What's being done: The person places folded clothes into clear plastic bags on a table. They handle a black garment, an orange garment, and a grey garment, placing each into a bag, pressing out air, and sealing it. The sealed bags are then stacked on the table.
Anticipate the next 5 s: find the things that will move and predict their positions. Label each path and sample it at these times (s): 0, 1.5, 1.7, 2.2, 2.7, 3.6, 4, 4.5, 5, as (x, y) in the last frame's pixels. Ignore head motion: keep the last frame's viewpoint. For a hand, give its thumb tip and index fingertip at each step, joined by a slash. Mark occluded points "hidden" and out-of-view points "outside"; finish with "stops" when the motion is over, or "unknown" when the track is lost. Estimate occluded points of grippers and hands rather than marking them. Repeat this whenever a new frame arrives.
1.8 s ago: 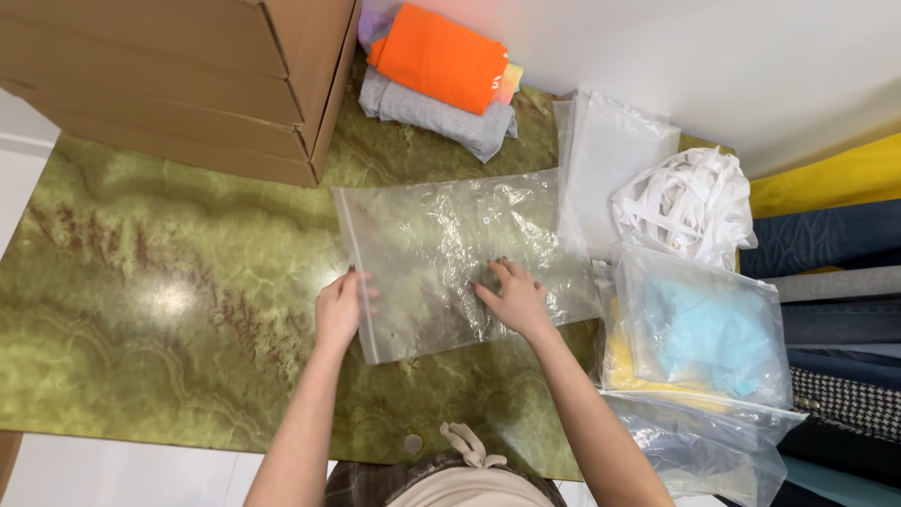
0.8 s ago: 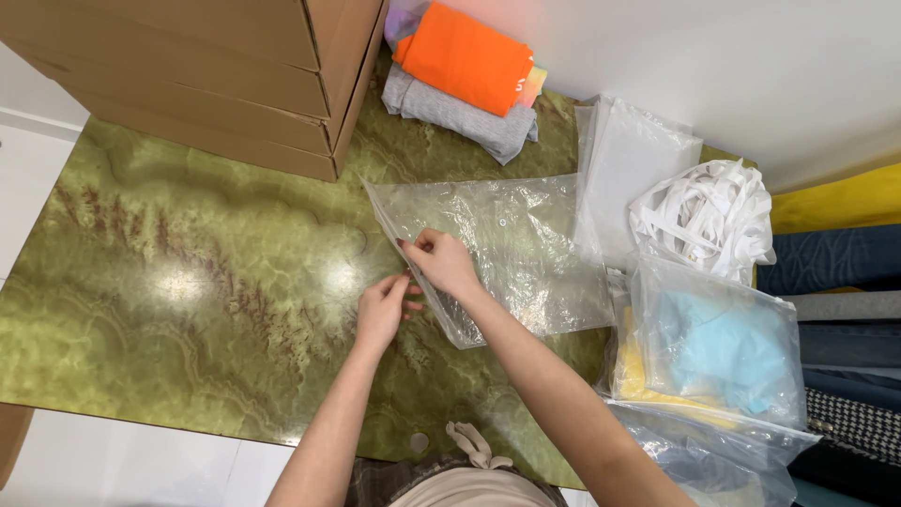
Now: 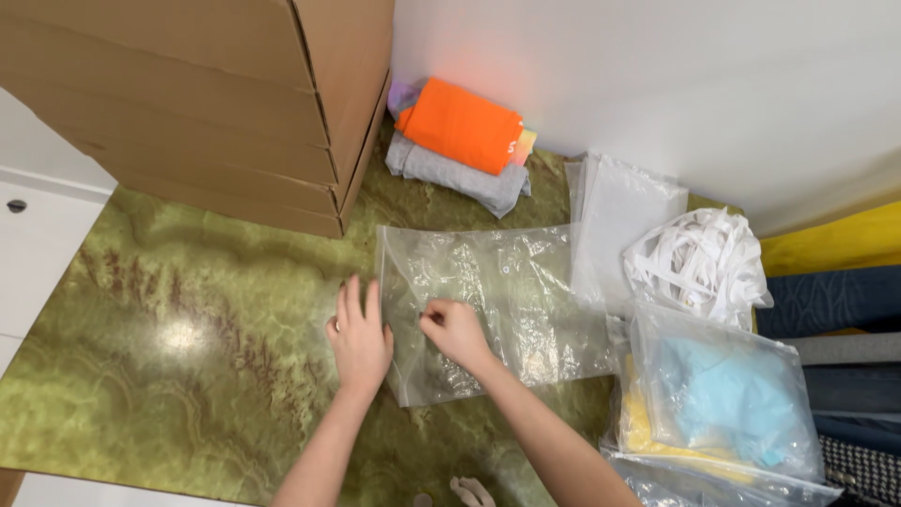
clear zip plastic bag: (500, 310) (508, 270) (504, 269) (506, 271) (518, 283) (503, 302) (499, 300) (504, 314) (500, 308)
folded orange garment: (462, 125) (462, 121) (462, 121) (472, 113) (458, 161) (319, 348) (330, 345) (332, 384) (319, 412)
left hand: (382, 330)/(374, 282) (455, 145)/(490, 94) (454, 149)/(485, 102) (470, 117)/(481, 107) (424, 193)/(433, 159) (333, 319)/(288, 310) (369, 338)/(308, 302) (363, 377)/(321, 343) (350, 405)/(321, 372)
right hand: (423, 323)/(425, 327) (467, 288)/(466, 296) (466, 286)/(463, 294) (470, 289)/(462, 295) (473, 296)/(466, 299) (444, 315)/(445, 321) (443, 319)/(445, 324) (444, 337)/(449, 341) (425, 342)/(433, 342)

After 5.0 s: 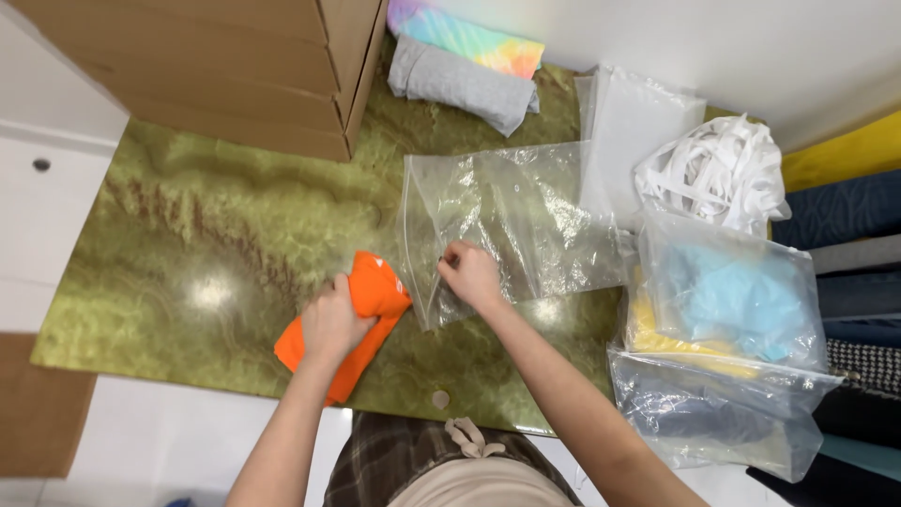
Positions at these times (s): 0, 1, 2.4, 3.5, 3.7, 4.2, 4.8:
clear zip plastic bag: (514, 228) (487, 212) (494, 200) (487, 203) (481, 203) (474, 202) (486, 206)
folded orange garment: (345, 327) (364, 275) (409, 242) (426, 226) (443, 218) (530, 227) (569, 217)
left hand: (373, 323)/(345, 293) (372, 271)/(393, 234) (429, 212)/(416, 199) (411, 242)/(386, 228) (437, 243)/(406, 227) (515, 247)/(512, 242) (547, 220)/(544, 228)
right hand: (441, 264)/(449, 265) (439, 263)/(438, 265) (429, 302)/(438, 309) (413, 296)/(424, 306) (403, 289)/(414, 301) (393, 288)/(403, 298) (418, 296)/(425, 304)

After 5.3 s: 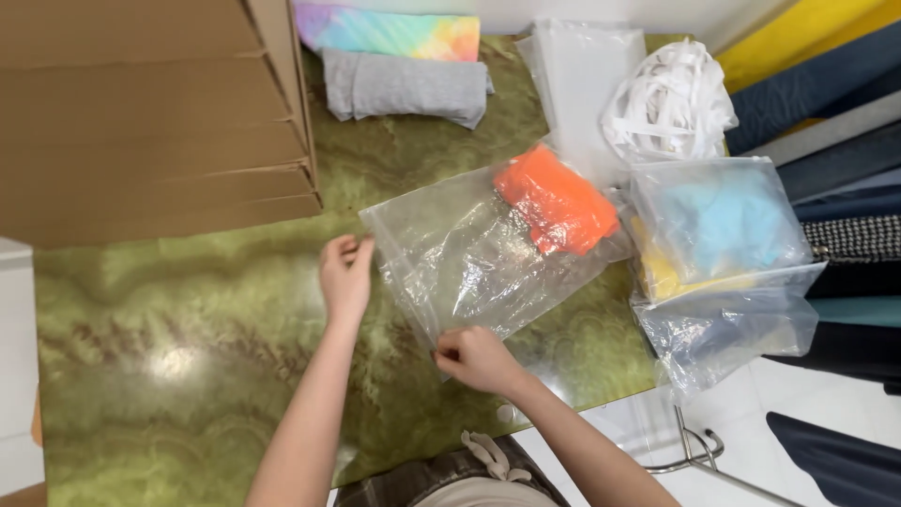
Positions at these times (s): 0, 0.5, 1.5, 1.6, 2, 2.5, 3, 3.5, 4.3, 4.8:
clear zip plastic bag: (490, 251) (487, 256) (481, 253) (483, 254) (479, 254) (476, 248) (475, 248) (471, 246) stops
left hand: (370, 241)/(353, 239) (379, 214)/(376, 217) (382, 220)/(381, 224) (383, 218)/(383, 221) (386, 237)/(384, 244) (394, 250)/(395, 254) (397, 261)/(397, 267) (399, 281)/(401, 286) (401, 321)/(404, 334) (401, 343)/(401, 358)
right hand: (438, 362)/(452, 364) (436, 305)/(434, 305) (368, 197)/(370, 191) (366, 200)/(370, 195) (366, 195)/(365, 191) (366, 182)/(367, 179) (363, 173)/(365, 170) (355, 167)/(361, 164) stops

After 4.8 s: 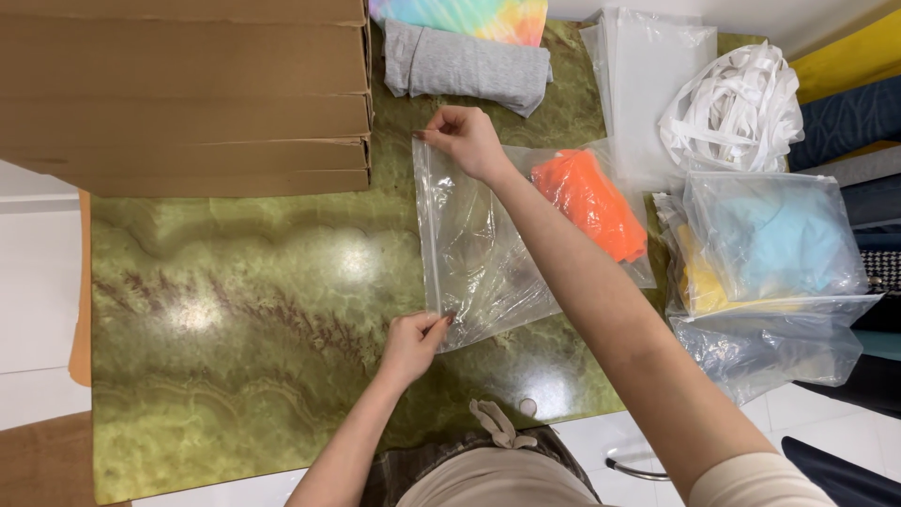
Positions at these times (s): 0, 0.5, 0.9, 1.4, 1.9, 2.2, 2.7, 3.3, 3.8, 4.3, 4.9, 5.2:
clear zip plastic bag: (524, 239) (518, 244) (518, 257) (554, 244) (595, 308) (601, 326) (607, 303) (622, 297) (611, 285) (600, 285) (594, 280) (591, 276)
folded orange garment: (590, 206) (590, 206) (590, 206) (615, 221) (619, 264) (615, 276) (606, 279) (609, 287) (598, 292) (592, 288) (589, 282) (588, 276)
left hand: (445, 326)/(444, 341) (444, 340)/(442, 360) (472, 356)/(464, 388) (529, 367)/(529, 371) (509, 294)/(537, 232) (533, 328)/(558, 318) (529, 317)/(537, 321) (550, 273)/(539, 305) (555, 267)/(555, 227) (610, 278)/(623, 245) (603, 277)/(613, 246) (596, 274)/(609, 244)
right hand: (421, 138)/(426, 137) (429, 140)/(431, 119) (538, 283)/(531, 236) (555, 309)/(547, 289) (657, 372)/(627, 374) (679, 379)/(656, 374) (688, 374)/(680, 375) (684, 362)/(667, 370) (661, 323)/(705, 322) (620, 281)/(638, 254) (606, 277)/(625, 255) (605, 273)/(623, 249)

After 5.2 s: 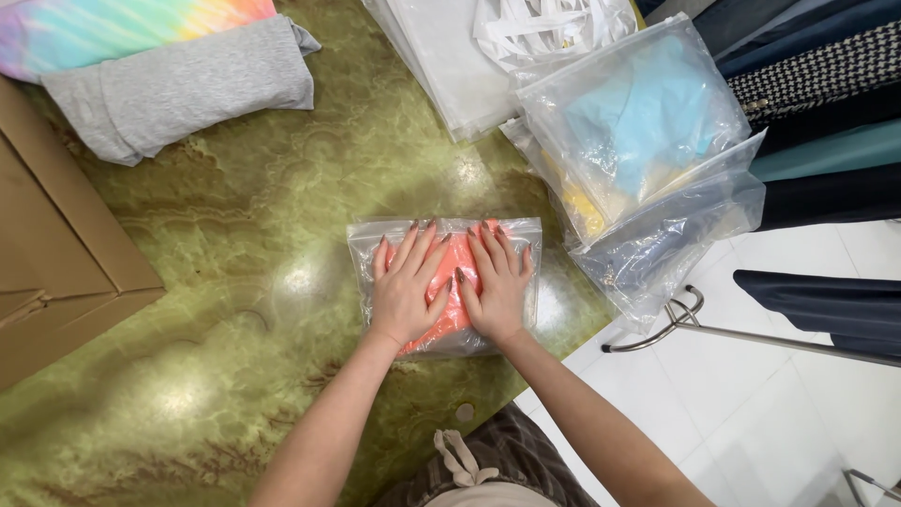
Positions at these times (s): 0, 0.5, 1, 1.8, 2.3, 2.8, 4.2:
clear zip plastic bag: (445, 286) (446, 283) (451, 286) (462, 322) (705, 272) (705, 203) (707, 200)
folded orange garment: (442, 287) (443, 284) (454, 291) (465, 329) (726, 284) (721, 200) (705, 202)
left hand: (449, 281)/(447, 242) (447, 277)/(445, 237) (439, 273)/(411, 236) (396, 327)/(395, 316) (682, 325)/(653, 301) (693, 261)/(647, 231) (409, 280)/(365, 260)
right hand: (460, 272)/(469, 236) (457, 266)/(465, 233) (482, 266)/(502, 231) (544, 323)/(549, 315) (814, 268)/(838, 232) (773, 162)/(829, 132) (511, 124)/(508, 97)

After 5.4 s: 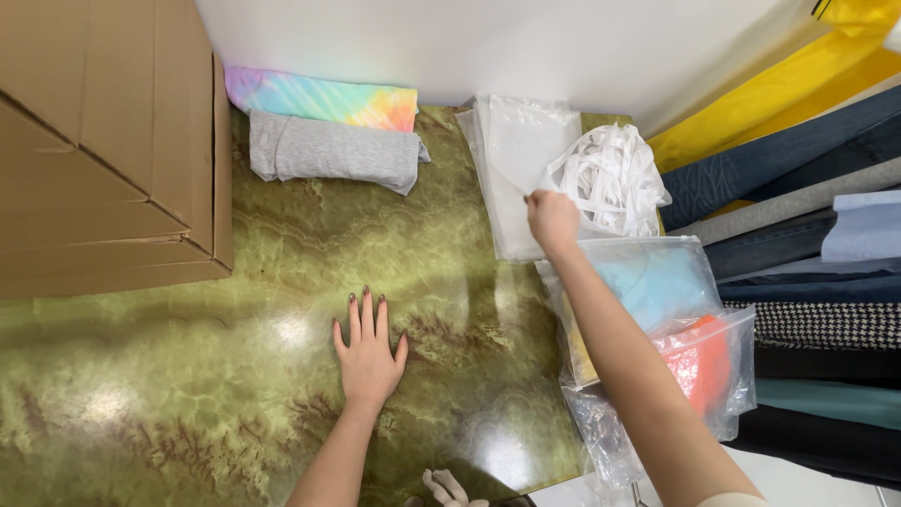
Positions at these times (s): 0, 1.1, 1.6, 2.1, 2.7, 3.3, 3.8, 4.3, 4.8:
clear zip plastic bag: (524, 166) (389, 246) (379, 233) (410, 264) (449, 280) (444, 278) stops
left hand: (403, 336)/(382, 300) (370, 283)/(374, 285) (361, 250)/(378, 255) (329, 308)/(354, 310) (399, 351)/(401, 358) (411, 359)/(402, 361) (395, 357)/(405, 347) (394, 348)/(402, 342) (392, 348)/(403, 344)
right hand: (530, 203)/(530, 207) (386, 375)/(379, 356) (477, 301)/(454, 326) (559, 226)/(578, 206) (568, 283)/(597, 260) (382, 345)/(388, 333) (394, 336)/(390, 332) stops

